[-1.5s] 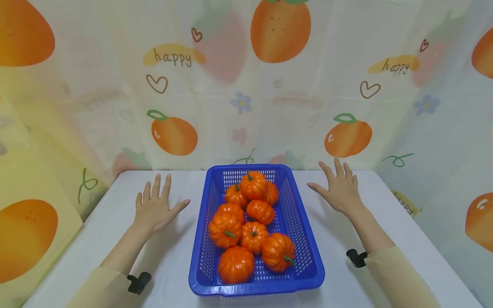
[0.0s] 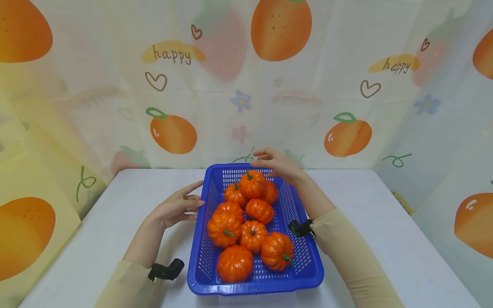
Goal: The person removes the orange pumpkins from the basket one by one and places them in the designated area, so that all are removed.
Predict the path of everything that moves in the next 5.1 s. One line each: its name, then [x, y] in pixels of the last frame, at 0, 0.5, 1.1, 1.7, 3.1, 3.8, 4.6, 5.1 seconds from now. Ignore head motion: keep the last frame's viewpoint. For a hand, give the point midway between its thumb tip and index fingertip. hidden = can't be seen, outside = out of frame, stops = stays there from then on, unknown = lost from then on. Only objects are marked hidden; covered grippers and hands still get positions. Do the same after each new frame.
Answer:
small orange pumpkin: [253, 184] [252, 184] [253, 184] [255, 172] [309, 159] [332, 173] [319, 183] [319, 184]
right hand: [248, 160] [247, 175] [247, 181] [251, 169] [306, 155] [328, 169] [316, 178] [319, 177]

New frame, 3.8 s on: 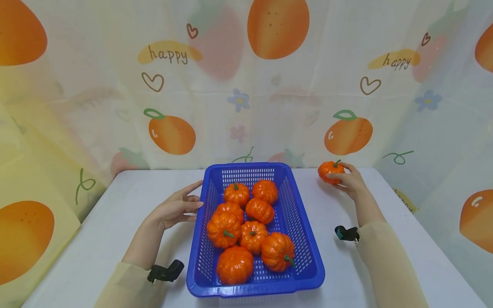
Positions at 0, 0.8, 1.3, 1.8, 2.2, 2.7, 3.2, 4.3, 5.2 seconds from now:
small orange pumpkin: [331, 172] [319, 182] stops
right hand: [328, 168] [317, 177] [319, 176] [325, 167] [319, 150] [292, 140] [258, 151] [211, 221] [219, 228]

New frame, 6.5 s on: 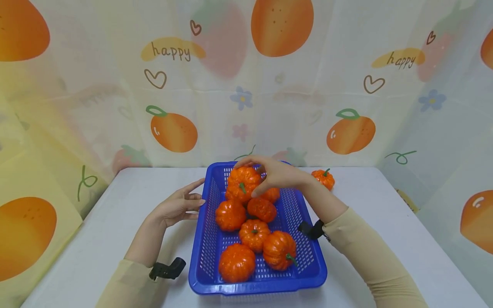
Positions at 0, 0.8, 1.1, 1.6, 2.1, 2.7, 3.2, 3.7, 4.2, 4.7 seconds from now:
small orange pumpkin: [243, 184] [293, 148] [314, 150] [345, 161] [354, 173] [351, 181] stops
right hand: [238, 182] [291, 146] [312, 146] [342, 156] [352, 168] [351, 178] [352, 179] [354, 179] [359, 177] [354, 170]

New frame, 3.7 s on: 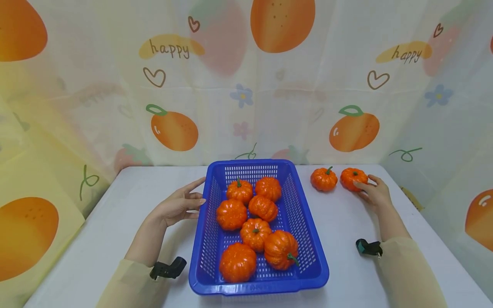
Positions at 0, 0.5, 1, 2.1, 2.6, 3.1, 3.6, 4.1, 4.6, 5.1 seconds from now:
small orange pumpkin: [281, 250] [281, 250] [281, 250] [281, 250] [281, 250] [281, 250] [282, 252] [282, 253] [279, 249] [272, 227]
right hand: [357, 177] [363, 175] [357, 168] [299, 187] [276, 214] [263, 236] [272, 251] [276, 252] [272, 246] [269, 220]

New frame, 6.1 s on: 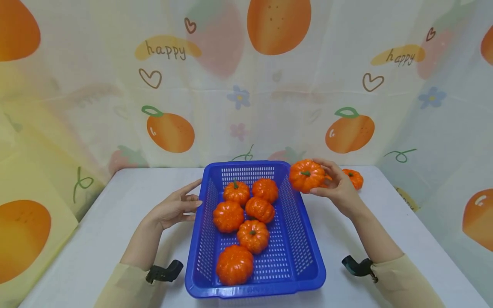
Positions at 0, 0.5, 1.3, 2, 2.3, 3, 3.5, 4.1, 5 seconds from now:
small orange pumpkin: [307, 175] [338, 163] [377, 164] [383, 178] [381, 181] stops
right hand: [307, 174] [339, 160] [376, 163] [383, 177] [381, 180] [381, 183] [383, 181] [387, 176] [337, 152]

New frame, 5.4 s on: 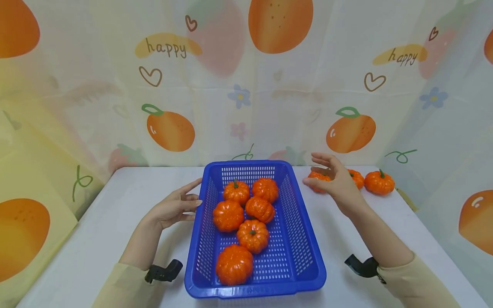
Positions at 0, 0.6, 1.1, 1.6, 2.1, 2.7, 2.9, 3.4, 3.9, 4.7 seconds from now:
small orange pumpkin: [234, 265] [234, 265] [234, 265] [234, 265] [234, 267] [238, 263] [238, 255] [249, 230] [272, 198] [312, 172]
right hand: [303, 166] [249, 207] [230, 238] [228, 259] [229, 267] [233, 263] [233, 257] [243, 230] [264, 197] [307, 169]

